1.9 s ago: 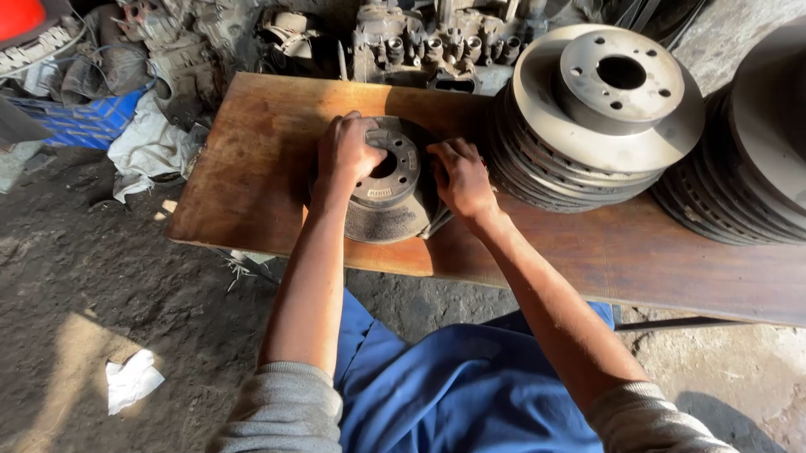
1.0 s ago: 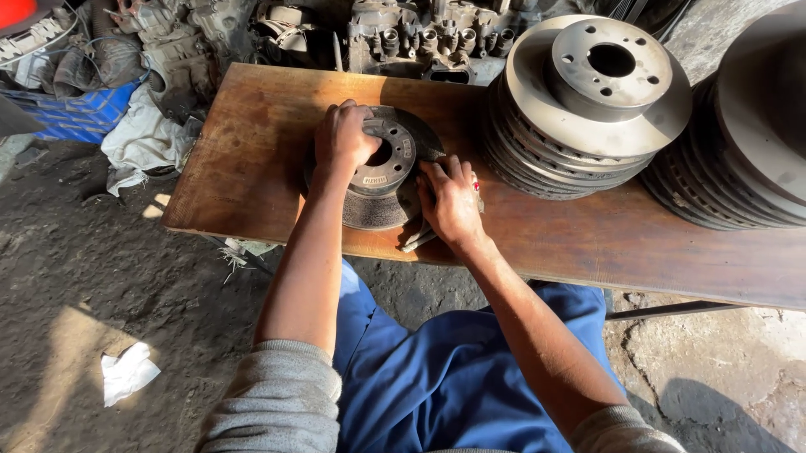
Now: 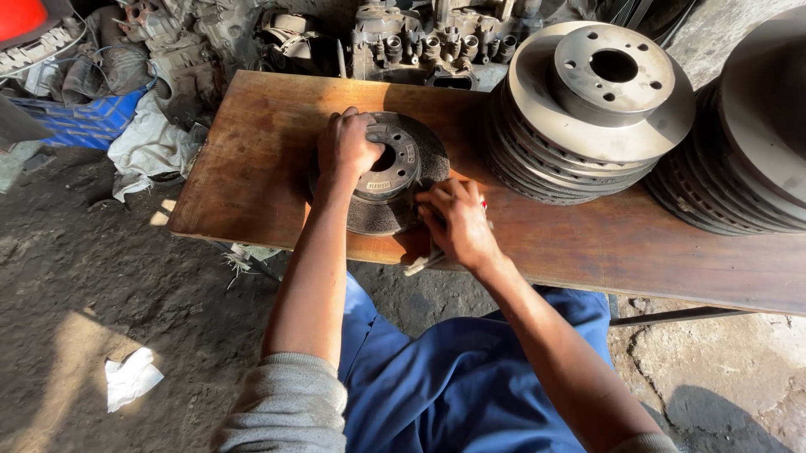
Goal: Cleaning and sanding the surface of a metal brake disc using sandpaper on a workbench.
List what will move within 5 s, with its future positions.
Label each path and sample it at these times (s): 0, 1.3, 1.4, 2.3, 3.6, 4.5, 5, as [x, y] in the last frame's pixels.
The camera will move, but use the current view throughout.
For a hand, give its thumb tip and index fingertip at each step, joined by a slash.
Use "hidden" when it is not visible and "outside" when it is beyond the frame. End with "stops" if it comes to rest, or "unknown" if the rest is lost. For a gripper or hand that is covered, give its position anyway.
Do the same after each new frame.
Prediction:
folded piece of sandpaper: [428, 254] [411, 244] [410, 245] [432, 208] [411, 258] [448, 200] [448, 202]
right hand: [423, 212]/[418, 201] [412, 208]/[417, 198] [411, 211]/[415, 199] [395, 216]/[394, 209] [392, 232]/[389, 221] [435, 158]/[426, 143] [437, 159]/[424, 144]

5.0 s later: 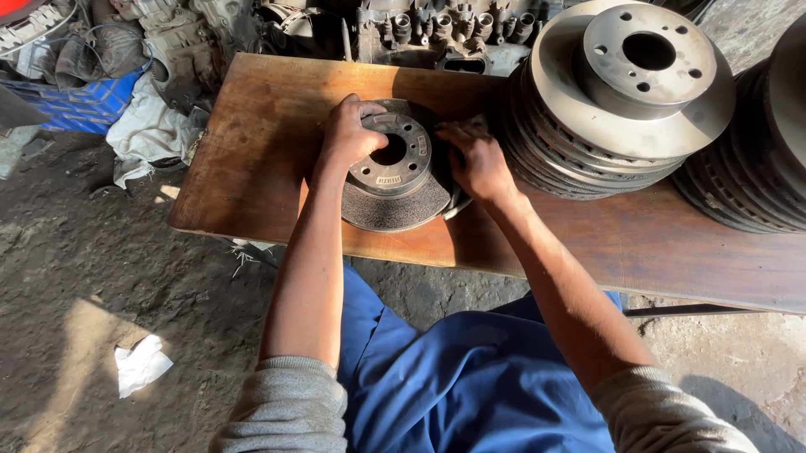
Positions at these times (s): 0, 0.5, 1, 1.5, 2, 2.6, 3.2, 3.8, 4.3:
folded piece of sandpaper: [458, 196] [473, 171] [450, 210] [463, 179] [480, 170] [432, 127] [419, 103] [417, 122] [426, 161]
right hand: [448, 150]/[434, 134] [441, 199]/[434, 187] [426, 236]/[407, 226] [502, 131]/[499, 119] [469, 200]/[480, 181] [408, 152]/[417, 138] [403, 123]/[405, 110] [410, 128]/[413, 117] [414, 169]/[422, 157]

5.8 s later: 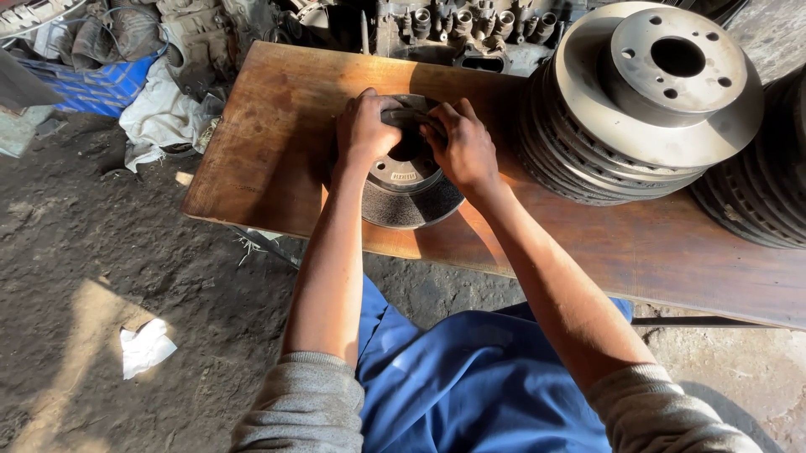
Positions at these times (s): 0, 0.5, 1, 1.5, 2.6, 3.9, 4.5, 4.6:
folded piece of sandpaper: [428, 121] [437, 164] [431, 129] [427, 109] [471, 138] [450, 145] [444, 131] [443, 125]
left hand: [385, 134]/[402, 116] [391, 137]/[401, 115] [386, 133]/[400, 114] [392, 137]/[401, 112] [386, 141]/[375, 120] [391, 140]/[402, 107] stops
right hand: [424, 129]/[431, 120] [429, 168]/[438, 159] [424, 133]/[433, 127] [420, 113]/[428, 103] [452, 147]/[461, 138] [438, 146]/[448, 140] [436, 134]/[443, 127] [434, 127]/[441, 120]

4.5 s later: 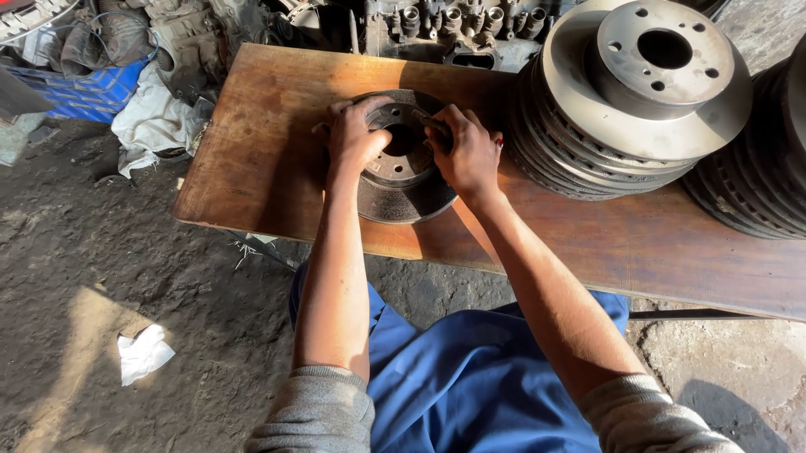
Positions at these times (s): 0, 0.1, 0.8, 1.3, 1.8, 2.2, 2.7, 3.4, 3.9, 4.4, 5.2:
folded piece of sandpaper: [436, 127] [435, 122] [438, 123] [444, 148] [438, 119] [436, 110] [442, 146] [442, 122] [432, 107] [446, 127] [444, 124]
right hand: [428, 131]/[435, 124] [425, 124]/[433, 117] [428, 121]/[437, 118] [428, 150]/[439, 148] [429, 118]/[436, 113] [427, 110]/[437, 107] [426, 146]/[439, 145] [415, 151]/[412, 125] [405, 135]/[403, 110] [417, 164]/[416, 135] [418, 158]/[415, 130]

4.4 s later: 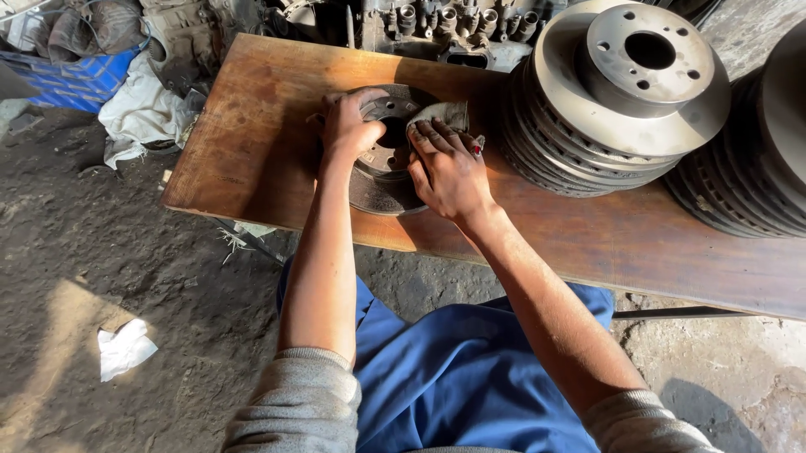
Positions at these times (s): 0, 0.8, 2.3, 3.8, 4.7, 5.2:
folded piece of sandpaper: [441, 121] [438, 118] [442, 139] [433, 109] [448, 173] [460, 130]
left hand: [373, 127]/[384, 97] [376, 126]/[384, 92] [380, 127]/[385, 95] [378, 126]/[387, 95] [380, 128]/[385, 92] [376, 130]/[362, 105]
right hand: [411, 157]/[410, 129] [413, 151]/[410, 123] [418, 182]/[415, 141] [408, 142]/[410, 106] [414, 209]/[419, 170] [440, 164]/[434, 129]

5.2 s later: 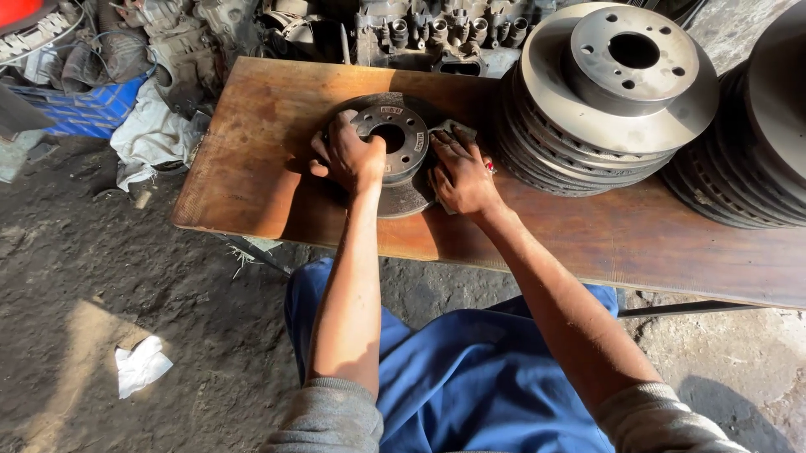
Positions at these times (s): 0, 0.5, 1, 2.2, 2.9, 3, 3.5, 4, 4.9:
folded piece of sandpaper: [453, 137] [433, 135] [429, 118] [432, 152] [424, 114] [424, 115] [431, 132] [434, 153] [428, 123]
left hand: [371, 142]/[357, 119] [375, 138]/[358, 115] [368, 140]/[356, 116] [370, 139]/[369, 108] stops
right hand: [435, 171]/[428, 138] [420, 168]/[411, 139] [392, 142]/[400, 109] [401, 200]/[407, 153] [400, 136]/[401, 104] [401, 137]/[401, 104] [406, 174]/[406, 135] [411, 194]/[408, 155] [399, 146]/[401, 113]

